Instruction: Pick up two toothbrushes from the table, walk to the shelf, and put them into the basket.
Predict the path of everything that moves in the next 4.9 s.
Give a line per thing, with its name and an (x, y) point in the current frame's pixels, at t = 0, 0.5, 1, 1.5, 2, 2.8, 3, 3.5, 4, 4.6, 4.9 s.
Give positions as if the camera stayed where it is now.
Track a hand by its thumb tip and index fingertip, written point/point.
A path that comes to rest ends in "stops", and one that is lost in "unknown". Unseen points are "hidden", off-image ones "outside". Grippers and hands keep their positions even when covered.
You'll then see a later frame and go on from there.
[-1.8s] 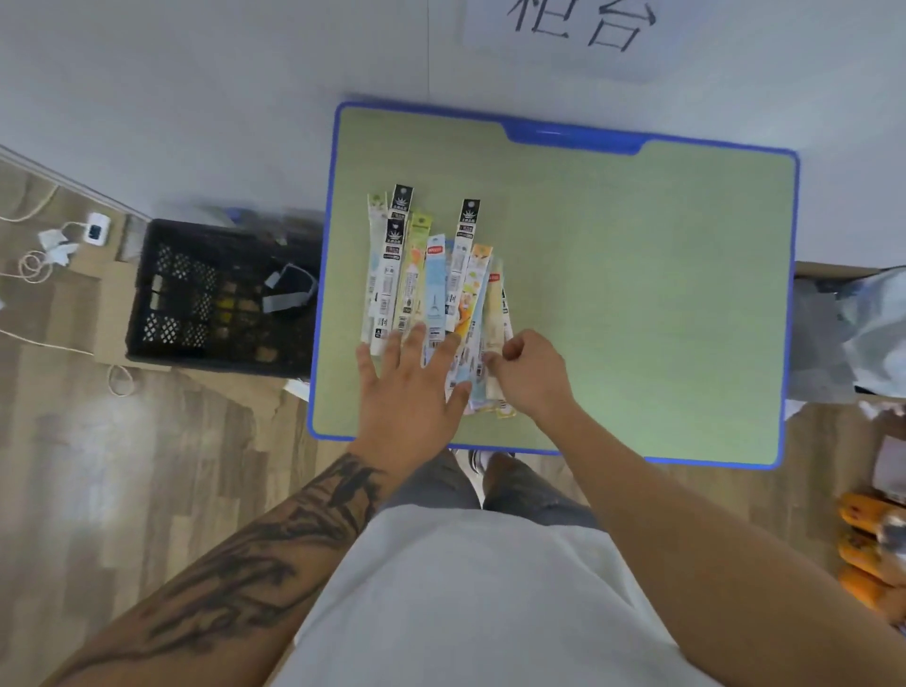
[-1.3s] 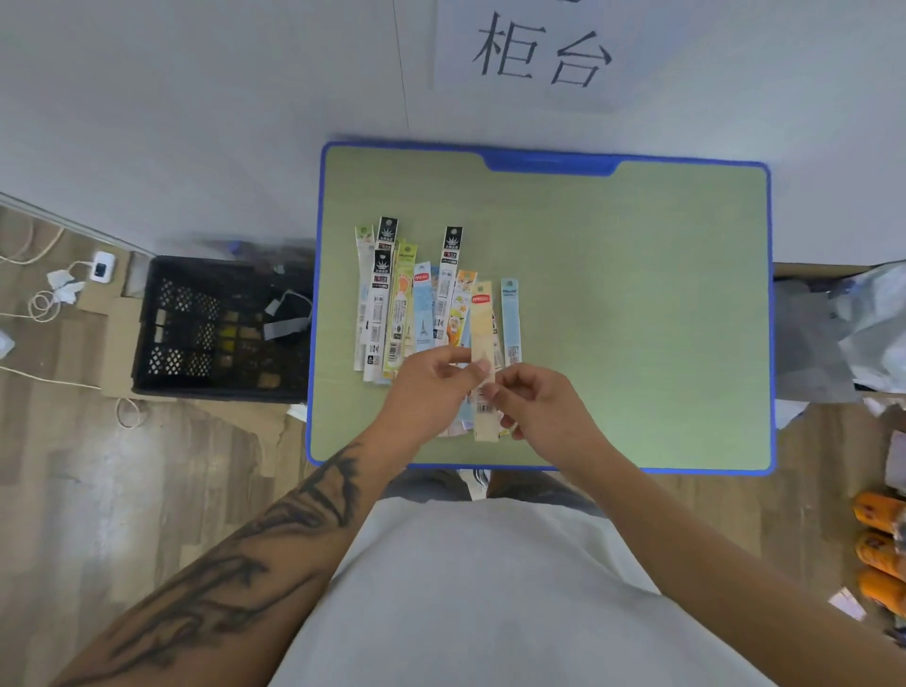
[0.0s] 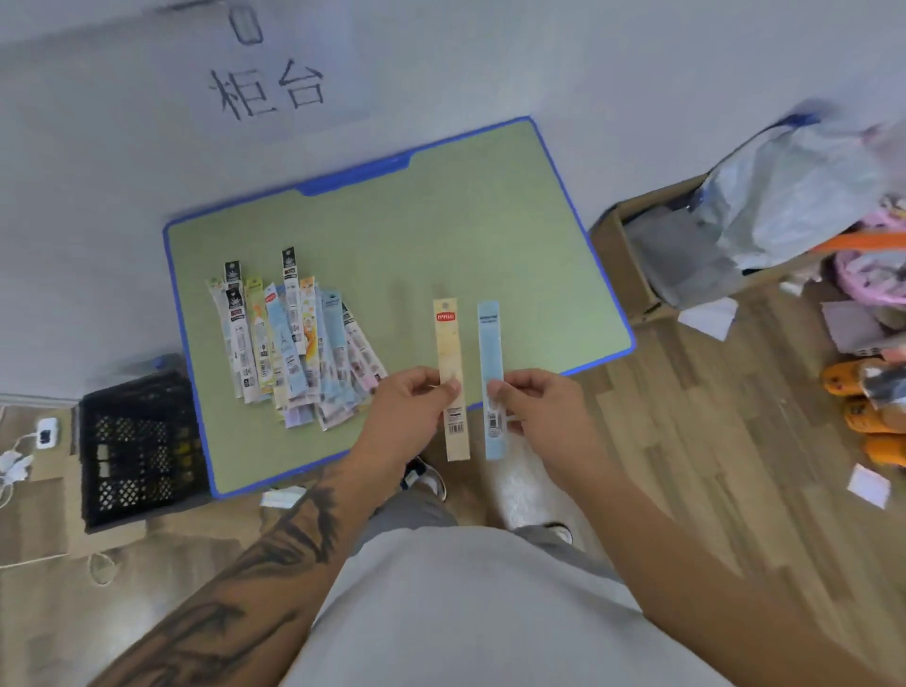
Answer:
pale yellow toothbrush pack with red logo: (452, 378) (825, 538) outside outside outside outside hidden hidden hidden hidden hidden
light blue toothbrush pack: (491, 380) outside outside outside outside outside hidden hidden hidden hidden hidden
left hand: (455, 380)/(461, 385) (835, 548)/(839, 551) outside outside outside outside unknown
right hand: (491, 384)/(493, 390) (870, 581)/(840, 579) outside outside outside outside unknown

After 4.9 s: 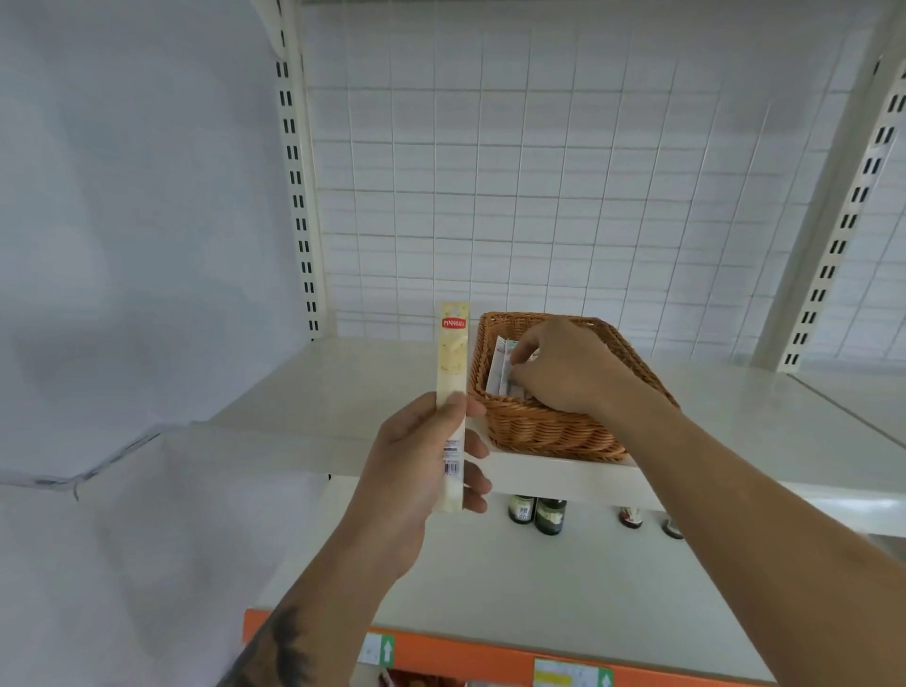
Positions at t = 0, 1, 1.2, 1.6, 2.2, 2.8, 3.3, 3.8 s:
pale yellow toothbrush pack with red logo: (452, 404) (503, 373) (537, 325) (527, 369) (535, 379) hidden hidden hidden
light blue toothbrush pack: (521, 371) (544, 376) hidden hidden hidden hidden hidden hidden
left hand: (459, 398)/(483, 412) (490, 394)/(516, 402) (467, 408)/(473, 413) (483, 487)/(465, 445) (479, 520)/(459, 440) outside unknown
right hand: (521, 368)/(514, 373) (517, 434)/(513, 406) (547, 362)/(543, 341) (544, 377)/(531, 377) (516, 513)/(511, 460) outside unknown

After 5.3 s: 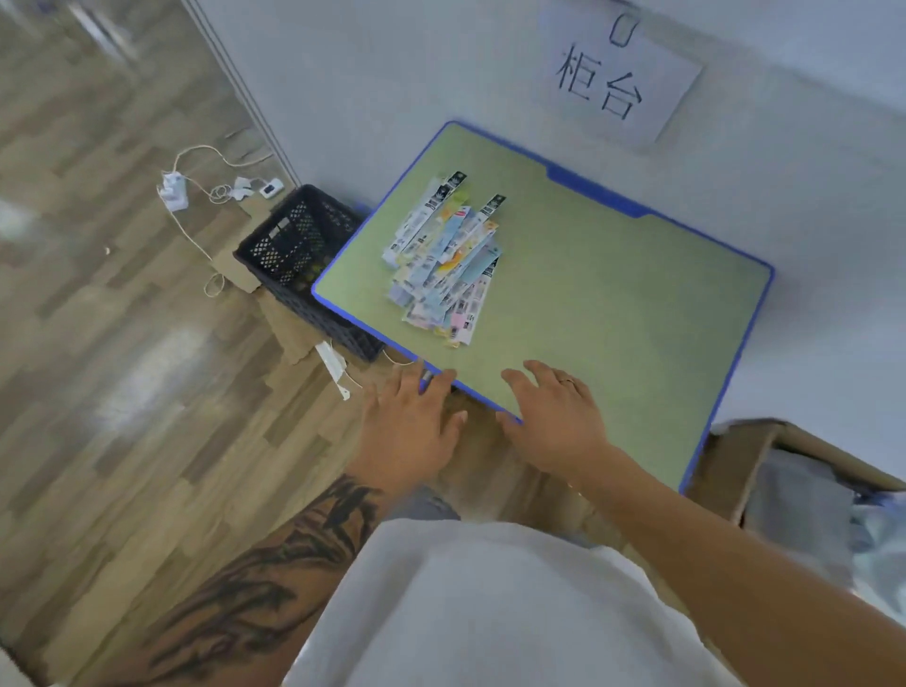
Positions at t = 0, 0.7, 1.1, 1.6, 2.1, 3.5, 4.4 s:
light blue toothbrush pack: (463, 283) (463, 283) (474, 283) (453, 265) (409, 265) (521, 367) outside
pink toothbrush pack: hidden hidden (460, 283) (465, 283) (471, 283) (523, 409) outside
left hand: (462, 409)/(450, 369) (405, 297)/(417, 266) (413, 293)/(422, 265) (451, 261)/(454, 270) (410, 265)/(416, 271) (512, 370)/(510, 380) outside
right hand: (501, 413)/(507, 371) (459, 283)/(460, 294) (469, 295)/(469, 300) (450, 270)/(453, 279) (466, 273)/(482, 281) (512, 406)/(507, 405) outside

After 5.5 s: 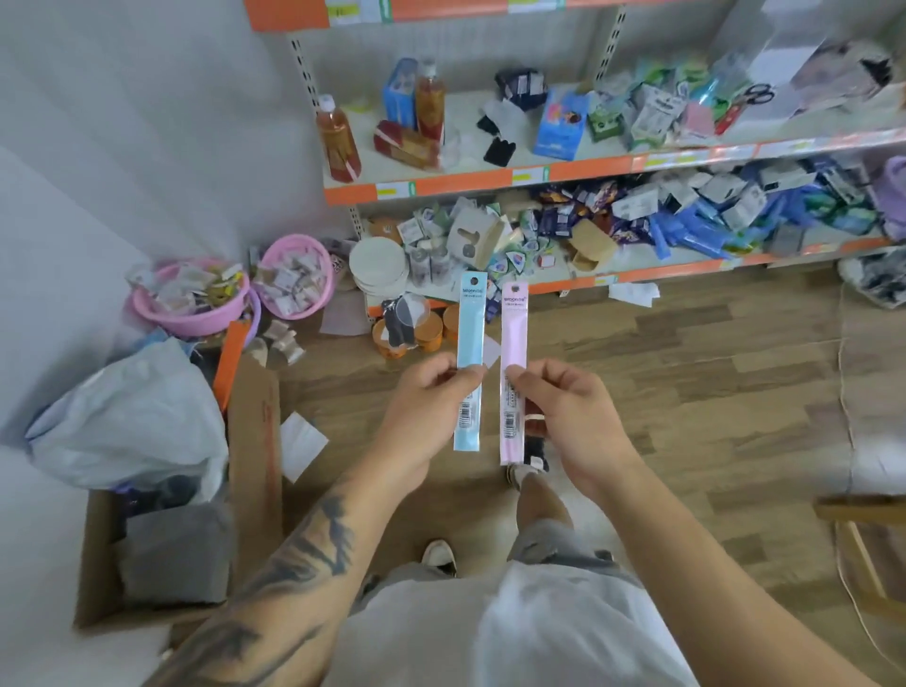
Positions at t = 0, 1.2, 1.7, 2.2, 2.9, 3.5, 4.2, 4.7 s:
light blue toothbrush pack: (470, 363) outside outside outside outside outside outside outside
pink toothbrush pack: (512, 373) outside outside outside outside stops
left hand: (483, 366)/(493, 368) outside outside outside outside outside outside outside
right hand: (512, 372)/(518, 396) outside outside outside outside outside outside outside

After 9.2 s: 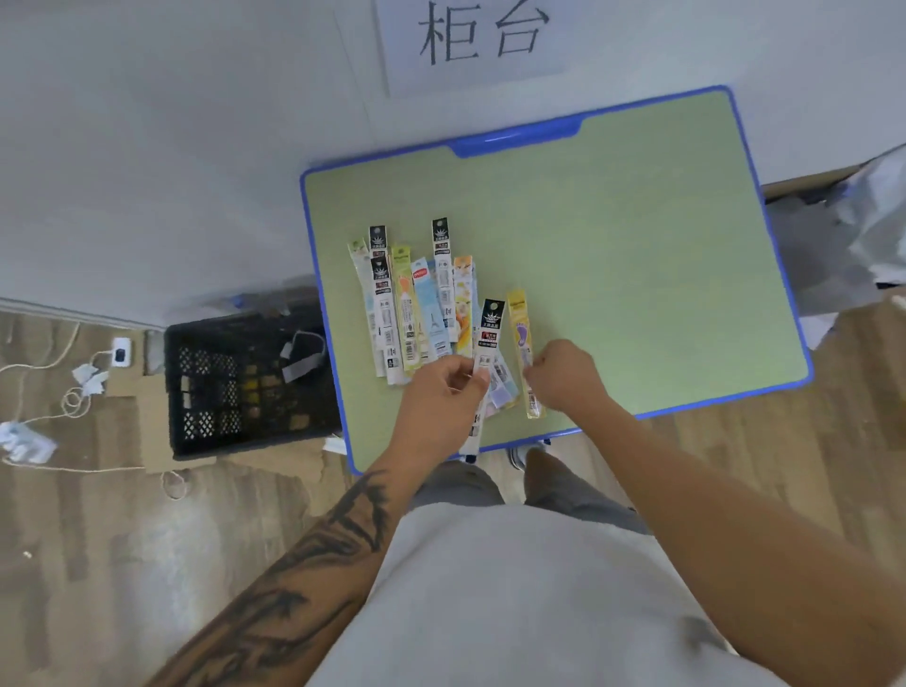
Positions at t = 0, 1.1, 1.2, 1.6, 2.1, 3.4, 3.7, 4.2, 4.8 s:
white toothbrush pack with black top: (483, 377) outside outside outside outside hidden hidden hidden hidden
yellow toothbrush pack with purple footprint: (525, 353) outside outside outside outside hidden hidden hidden hidden
left hand: (484, 367)/(485, 380) outside outside outside outside unknown
right hand: (540, 373)/(544, 379) outside outside outside outside unknown

